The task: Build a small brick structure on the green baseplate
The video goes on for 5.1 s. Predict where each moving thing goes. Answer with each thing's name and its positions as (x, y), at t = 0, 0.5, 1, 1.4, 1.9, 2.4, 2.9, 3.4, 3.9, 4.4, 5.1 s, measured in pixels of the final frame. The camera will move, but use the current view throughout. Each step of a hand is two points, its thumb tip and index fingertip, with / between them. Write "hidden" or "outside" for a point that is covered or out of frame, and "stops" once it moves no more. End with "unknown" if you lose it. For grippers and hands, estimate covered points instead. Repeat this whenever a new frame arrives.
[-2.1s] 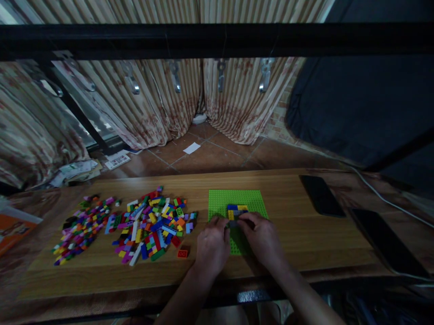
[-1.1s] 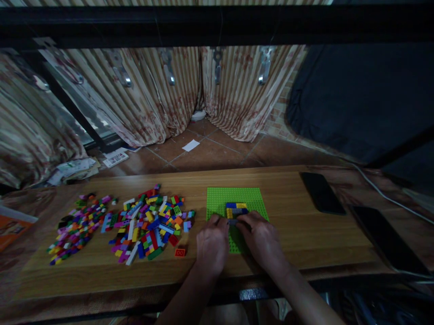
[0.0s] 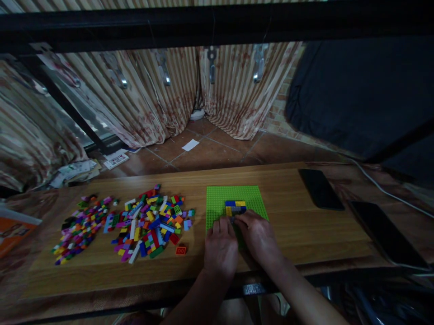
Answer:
orange brick: (181, 250) (181, 250) (181, 250) (181, 250) (181, 250) (181, 250) (181, 250) (182, 250) (245, 206) (241, 208) (235, 210)
left hand: (227, 231)/(228, 219) (221, 231)/(228, 216) (225, 222)/(226, 204) (227, 231)/(228, 211) (227, 231)/(234, 219) (229, 234)/(235, 221) (152, 202)/(156, 194) (162, 203)/(166, 198) (204, 216)/(209, 209) (217, 222)/(224, 214) (219, 225)/(226, 217)
right hand: (238, 220)/(233, 223) (244, 214)/(239, 213) (258, 211)/(248, 204) (249, 211)/(241, 202) (248, 214)/(241, 208) (247, 211)/(242, 206) (201, 240)/(198, 234) (184, 252)/(179, 252) (247, 206)/(243, 205) (244, 207)/(241, 206) (239, 210)/(234, 208)

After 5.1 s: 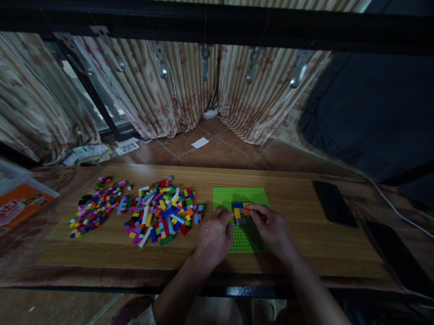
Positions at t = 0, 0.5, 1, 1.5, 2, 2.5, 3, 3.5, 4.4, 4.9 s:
orange brick: (246, 211) (247, 212) (245, 214) (244, 213) (245, 215) (245, 216) (248, 218) (212, 227) (194, 230) (194, 230)
left hand: (230, 223)/(237, 217) (232, 226)/(239, 215) (235, 228)/(240, 216) (234, 230)/(240, 216) (235, 229)/(239, 216) (236, 231)/(243, 214) (240, 234)/(242, 216) (267, 260)/(278, 256) (256, 251)/(267, 240) (229, 236)/(240, 222)
right hand: (251, 211)/(246, 209) (252, 211)/(246, 208) (249, 212)/(246, 211) (249, 212)/(246, 211) (251, 212)/(247, 212) (251, 216)/(248, 213) (249, 218)/(249, 217) (215, 230)/(215, 225) (199, 222)/(199, 218) (174, 217)/(169, 210)

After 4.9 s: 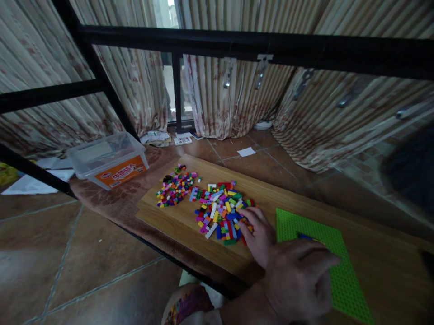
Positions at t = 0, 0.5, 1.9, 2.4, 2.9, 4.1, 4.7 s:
left hand: (328, 272)/(344, 264) (292, 233)/(311, 229) (300, 260)/(304, 244) (302, 260)/(307, 246) stops

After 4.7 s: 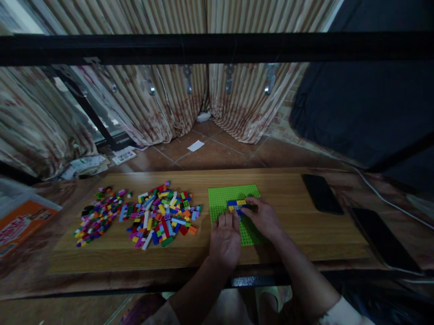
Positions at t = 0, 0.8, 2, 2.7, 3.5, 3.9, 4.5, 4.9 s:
left hand: (232, 227)/(235, 213) (222, 225)/(228, 200) (220, 216)/(229, 207) (208, 221)/(218, 209) (151, 199)/(156, 191) (153, 199)/(158, 191) (132, 200)/(137, 191) (89, 203)/(94, 196)
right hand: (245, 206)/(245, 200) (267, 210)/(264, 207) (221, 204)/(222, 186) (225, 197)/(224, 186) (230, 199)/(232, 191) (236, 220)/(232, 213) (241, 227)/(231, 217) (189, 203)/(187, 198)

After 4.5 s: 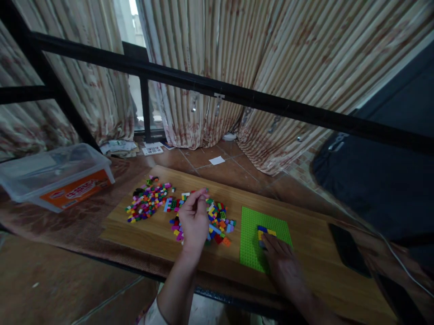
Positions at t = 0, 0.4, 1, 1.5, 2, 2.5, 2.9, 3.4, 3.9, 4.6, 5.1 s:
dark green brick: hidden hidden (223, 209) (286, 252) (286, 251) (281, 248) (273, 243) (272, 245) (271, 245) hidden hidden
yellow and blue brick piece: hidden hidden (217, 205) (281, 244) (279, 242) (241, 221) (241, 224) (240, 228) stops
left hand: (203, 196)/(205, 190) (173, 188)/(174, 183) (188, 189)/(188, 184) (261, 236)/(267, 231) (284, 248)/(287, 243) (245, 222)/(248, 217) (237, 227)/(245, 220) (264, 254)/(272, 244) (262, 254)/(269, 243) (265, 254)/(270, 242) (266, 253)/(271, 245)
right hand: (269, 253)/(259, 240) (230, 214)/(226, 208) (223, 211)/(221, 207) (295, 255)/(291, 253) (297, 256)/(289, 250) (287, 253)/(286, 249) (279, 248)/(276, 242) (280, 247)/(275, 243) (276, 247)/(274, 244) (278, 243)/(276, 245) (273, 243)/(275, 246)

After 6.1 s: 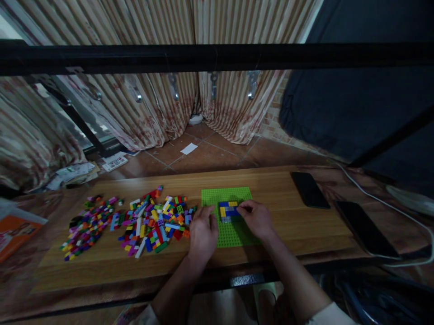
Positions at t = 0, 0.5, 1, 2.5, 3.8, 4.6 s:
left hand: (213, 216)/(218, 209) (225, 212)/(222, 212) (226, 214)/(222, 218) (214, 219)/(212, 218) (172, 292)/(179, 280) (168, 238)/(171, 227)
right hand: (238, 207)/(238, 210) (233, 212)/(236, 214) (232, 213)/(236, 213) (248, 204)/(242, 194) (206, 238)/(202, 226) (182, 231)/(177, 218)

